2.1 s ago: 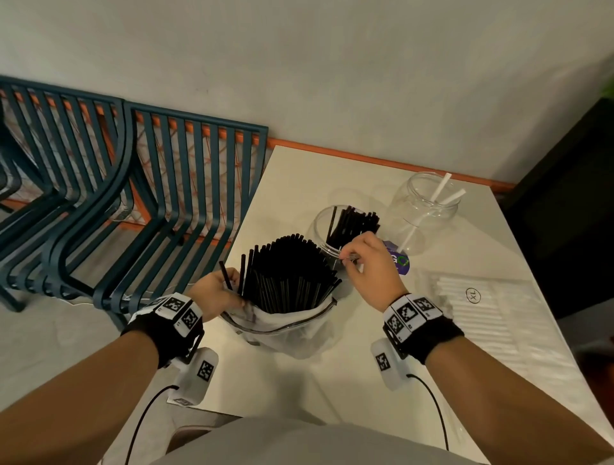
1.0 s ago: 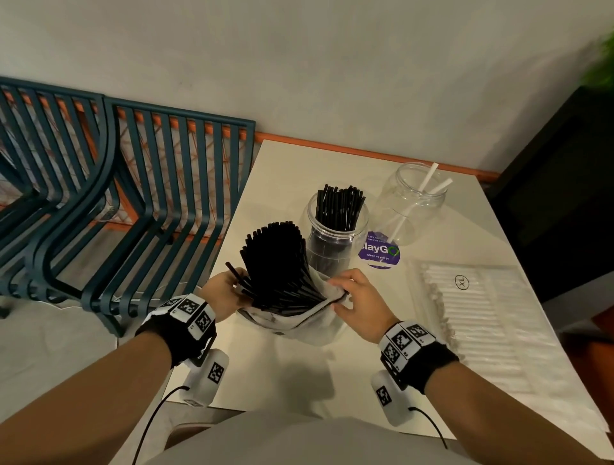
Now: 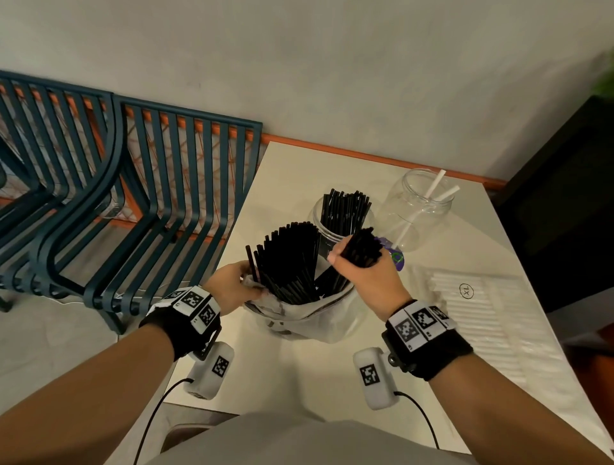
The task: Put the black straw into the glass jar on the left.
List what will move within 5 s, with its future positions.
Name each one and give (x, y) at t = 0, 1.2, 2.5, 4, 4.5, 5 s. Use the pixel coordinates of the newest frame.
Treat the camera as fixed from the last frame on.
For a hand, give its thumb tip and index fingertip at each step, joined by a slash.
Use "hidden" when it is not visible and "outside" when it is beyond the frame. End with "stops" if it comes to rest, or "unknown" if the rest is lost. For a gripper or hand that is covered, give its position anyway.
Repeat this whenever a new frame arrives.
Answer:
clear plastic bag: (305, 316) (307, 314) (304, 311) (301, 326) (302, 328) (306, 325)
bunch of black straws: (349, 261) (356, 208) hidden hidden hidden hidden
bunch of black straws: hidden hidden hidden (346, 259) (347, 256) (389, 215)
left hand: (267, 292)/(264, 275) (263, 295)/(262, 274) (261, 292)/(259, 271) (270, 299)/(268, 290) (270, 301)/(265, 293) (265, 298)/(262, 291)
right hand: (329, 258)/(335, 259) (343, 213)/(372, 178) (345, 184)/(343, 175) (327, 255)/(332, 248) (325, 256)/(323, 255) (377, 189)/(373, 191)

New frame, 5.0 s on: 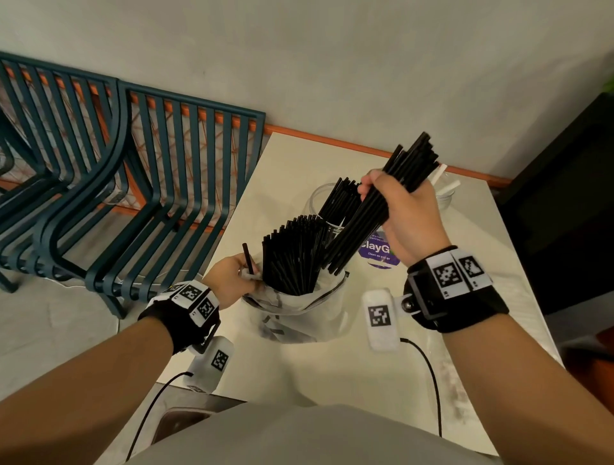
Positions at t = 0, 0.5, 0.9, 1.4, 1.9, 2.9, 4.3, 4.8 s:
clear plastic bag: (297, 313) (299, 310) (297, 310) (298, 309) (298, 310) (297, 308) (290, 313) (284, 313)
bunch of black straws: (381, 203) (368, 161) (348, 182) hidden hidden hidden hidden hidden
left hand: (258, 285)/(255, 277) (259, 284)/(254, 275) (257, 281)/(252, 272) (259, 280)/(254, 270) (260, 280)/(255, 271) (260, 279)/(256, 269) (263, 283)/(257, 249) (275, 288)/(278, 270)
right hand: (370, 177)/(365, 178) (361, 131)/(359, 136) (332, 180)/(351, 152) (315, 184)/(322, 161) (342, 187)/(353, 168) (334, 178)/(345, 157) (311, 280)/(333, 256) (285, 286)/(309, 254)

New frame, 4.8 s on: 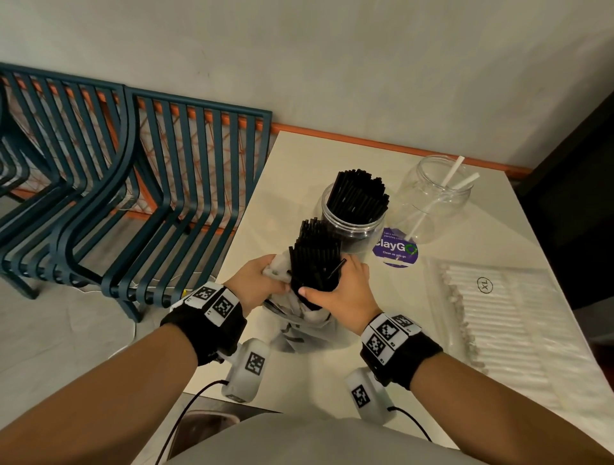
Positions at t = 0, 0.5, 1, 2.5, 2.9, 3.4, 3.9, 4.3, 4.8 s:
clear plastic bag: (299, 318) (302, 303) (311, 298) (309, 298) (309, 298) (311, 298) (308, 298) (306, 297) (298, 303)
bunch of black straws: hidden (343, 254) (374, 230) (371, 180) hidden hidden hidden hidden hidden
left hand: (289, 292)/(292, 274) (299, 280)/(293, 245) (277, 255)/(289, 246) stops
right hand: (299, 290)/(323, 256) (319, 264)/(325, 242) (358, 215)/(354, 220) (358, 165)/(378, 150) (348, 186)/(359, 156) (321, 194)/(331, 168) (337, 187)/(342, 154) (346, 185)/(348, 162) (306, 277)/(324, 244)

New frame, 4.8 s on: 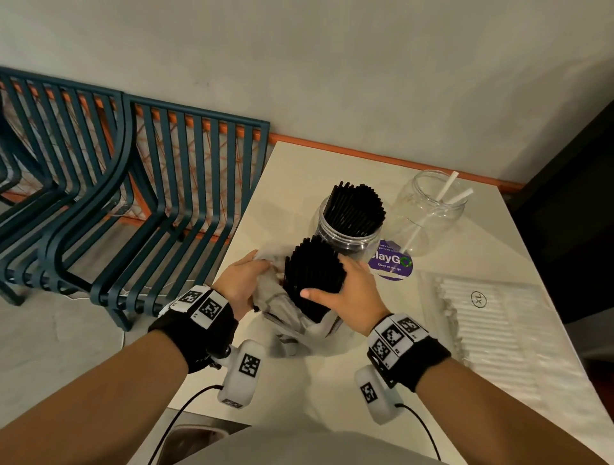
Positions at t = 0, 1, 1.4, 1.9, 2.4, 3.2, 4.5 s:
clear plastic bag: (293, 316) (307, 311) (308, 309) (305, 309) stops
bunch of black straws: (324, 280) (391, 227) (396, 171) (358, 197) hidden hidden hidden
left hand: (268, 266)/(281, 254) (274, 253)/(282, 253) (269, 244)/(282, 251) stops
right hand: (302, 291)/(319, 257) (389, 189)/(399, 195) (404, 129)/(415, 133) (340, 190)/(357, 166) (358, 180)/(359, 156) (339, 214)/(328, 197) (334, 191)/(329, 173)

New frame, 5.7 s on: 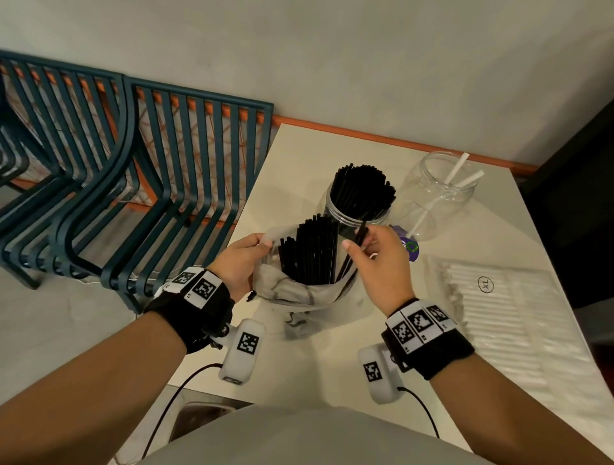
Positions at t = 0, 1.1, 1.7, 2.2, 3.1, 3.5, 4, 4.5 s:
clear plastic bag: (305, 299) (311, 288) (313, 285) (311, 285) (312, 284) (311, 284) (310, 282) (309, 279)
bunch of black straws: (351, 252) (365, 230) (409, 152) (360, 179) hidden hidden hidden hidden
right hand: (344, 241)/(356, 240) (356, 208)/(349, 210) (424, 111)/(426, 111) (339, 169)/(348, 159) (343, 175)/(336, 160) (349, 198)/(382, 160) (326, 195)/(340, 168) (333, 192)/(351, 172)

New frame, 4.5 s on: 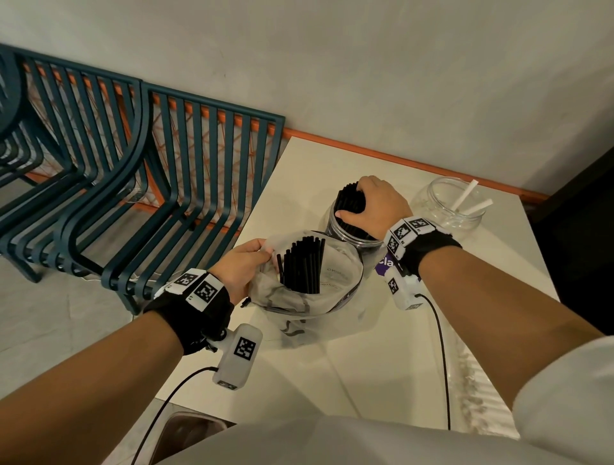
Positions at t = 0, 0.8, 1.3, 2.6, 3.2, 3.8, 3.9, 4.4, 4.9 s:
clear plastic bag: (307, 301) (309, 304) (307, 306) (306, 310) (307, 312) (296, 318) (292, 320) (291, 315) (302, 297)
bunch of black straws: (302, 265) (302, 265) (302, 265) (302, 265) (302, 265) (302, 265) (310, 279) (323, 287) (361, 287)
left hand: (273, 251)/(282, 250) (273, 256)/(283, 253) (270, 255)/(280, 253) (269, 262)/(281, 259) (270, 262)/(281, 260) (277, 261)/(293, 266) (284, 263)/(302, 262) (287, 269)/(303, 263) (263, 261)/(269, 247)
right hand: (338, 212)/(357, 193) (337, 212)/(356, 176) (330, 200)/(341, 191) (342, 222)/(341, 190) (336, 203)/(344, 176) (303, 289)/(325, 250) (286, 290)/(314, 249) (304, 280)/(318, 258) (343, 276)/(360, 259)

